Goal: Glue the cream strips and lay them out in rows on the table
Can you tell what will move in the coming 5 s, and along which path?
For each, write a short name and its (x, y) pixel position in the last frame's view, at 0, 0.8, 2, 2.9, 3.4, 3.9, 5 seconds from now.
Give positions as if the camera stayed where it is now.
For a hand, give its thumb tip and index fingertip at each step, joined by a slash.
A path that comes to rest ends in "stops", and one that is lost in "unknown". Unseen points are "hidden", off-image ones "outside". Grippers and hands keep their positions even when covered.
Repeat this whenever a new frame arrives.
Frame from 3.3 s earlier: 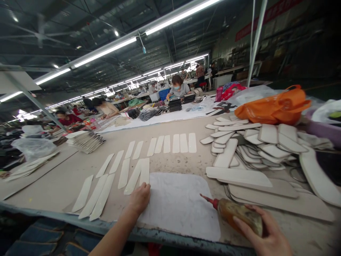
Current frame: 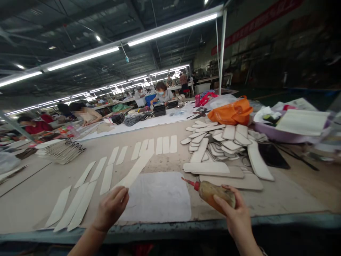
glue bottle with red nozzle: (215, 196) (217, 198) (208, 197) hidden hidden (201, 195) (201, 196)
cream strip: (135, 171) (156, 176) stops
cream strip: (119, 178) (119, 178) (121, 181) (123, 166) (127, 154) (128, 151) (128, 152)
left hand: (126, 192)/(127, 190) (148, 193)/(147, 195) (112, 200)/(112, 203) (120, 178)/(120, 180) (126, 163)/(126, 164) (130, 160)/(129, 160) (152, 173)/(149, 174)
right hand: (217, 195)/(223, 188) (219, 196)/(225, 188) (208, 195)/(214, 189) unknown

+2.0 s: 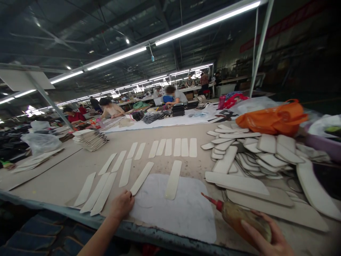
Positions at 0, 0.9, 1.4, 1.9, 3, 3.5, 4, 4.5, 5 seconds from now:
glue bottle with red nozzle: (244, 222) hidden hidden (232, 215) (233, 218) (232, 219) (232, 219) (229, 215) (246, 218)
cream strip: (173, 179) (173, 179) (173, 179) (173, 179) (174, 179) (143, 178) (134, 175) (131, 178) (135, 175)
cream strip: (142, 178) (143, 163) (146, 152) (147, 148) stops
left hand: (132, 196)/(130, 198) (140, 175)/(139, 176) (145, 160)/(145, 161) (149, 158)/(148, 157) (171, 175)/(168, 175) (141, 174)/(137, 177) (132, 172)/(128, 175) (130, 174)/(128, 178) (169, 166)/(168, 167)

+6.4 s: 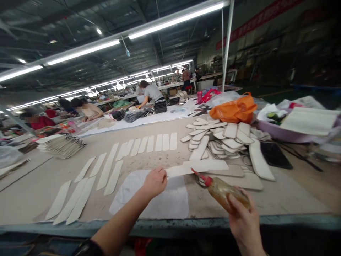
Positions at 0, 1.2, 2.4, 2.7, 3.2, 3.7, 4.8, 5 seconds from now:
glue bottle with red nozzle: (226, 196) (164, 209) (206, 202) (176, 208) (163, 213) (192, 212) (210, 207) (213, 202)
cream strip: (177, 171) (164, 195) (165, 196) (163, 196) (163, 196) (165, 196) stops
left hand: (165, 177)/(166, 179) (145, 213)/(150, 209) (146, 211)/(150, 208) stops
right hand: (229, 196)/(236, 189) (166, 213)/(170, 203) (206, 205)/(213, 198) (178, 210)/(183, 201) (165, 217)/(167, 206) (194, 214)/(197, 205) (210, 207)/(217, 200) (213, 203)/(221, 196)

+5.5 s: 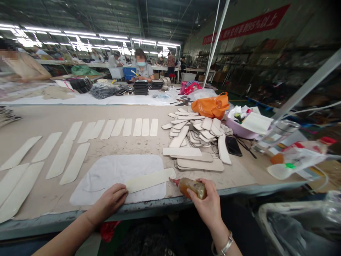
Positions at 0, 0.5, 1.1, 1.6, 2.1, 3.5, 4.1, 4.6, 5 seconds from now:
glue bottle with red nozzle: (191, 188) (191, 186) (188, 183) (187, 179) (202, 179) (171, 193) (157, 193) (187, 183) (178, 187)
cream strip: (150, 180) (145, 174) (122, 144) stops
left hand: (126, 195)/(129, 193) (118, 183)/(121, 184) (102, 151)/(103, 154) (97, 147)/(99, 147) (160, 151)/(160, 151) (129, 196)/(135, 191) (128, 197)/(135, 192) stops
right hand: (192, 190)/(198, 182) (190, 186)/(197, 181) (188, 183)/(195, 178) (188, 180)/(194, 174) (205, 181)/(211, 176) (172, 196)/(179, 186) (159, 198)/(162, 188) (188, 186)/(192, 179) (178, 191)/(184, 183)

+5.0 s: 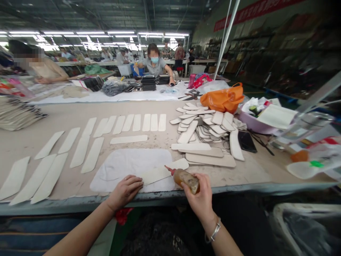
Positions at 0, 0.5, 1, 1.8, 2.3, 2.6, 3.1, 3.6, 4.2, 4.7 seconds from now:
glue bottle with red nozzle: (185, 180) (162, 189) (185, 186) (173, 187) (185, 183) (173, 187) (189, 175) (187, 171) (195, 177) (192, 179)
cream strip: (164, 171) (164, 172) (163, 171) (163, 172) (163, 172) (157, 172) (149, 174) (150, 174) (151, 174) (139, 161)
left hand: (138, 188)/(144, 185) (139, 187)/(143, 186) (139, 188)/(144, 186) (139, 187)/(143, 186) (140, 187)/(143, 184) (134, 187)/(137, 185) (126, 190)/(129, 187) (127, 190)/(129, 187) (127, 190)/(129, 187) (113, 171)/(116, 172)
right hand: (185, 183)/(191, 176) (164, 193)/(167, 183) (186, 190)/(190, 181) (175, 191)/(178, 181) (186, 185)/(191, 177) (175, 191)/(179, 181) (188, 177)/(194, 171) (187, 175)/(193, 168) (194, 178)/(200, 172) (192, 180)/(198, 174)

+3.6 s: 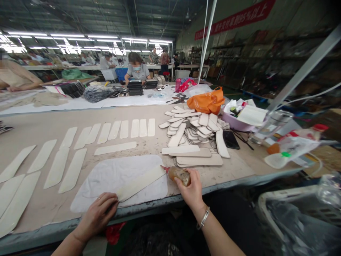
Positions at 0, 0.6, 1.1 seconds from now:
glue bottle with red nozzle: (179, 176) (187, 181) (184, 183)
cream strip: (141, 183) (142, 182) (128, 171)
left hand: (116, 205)/(118, 201) (116, 205)/(119, 201) (99, 185)/(103, 186)
right hand: (179, 179)/(184, 171) (186, 182)/(192, 175) (184, 184)/(190, 177)

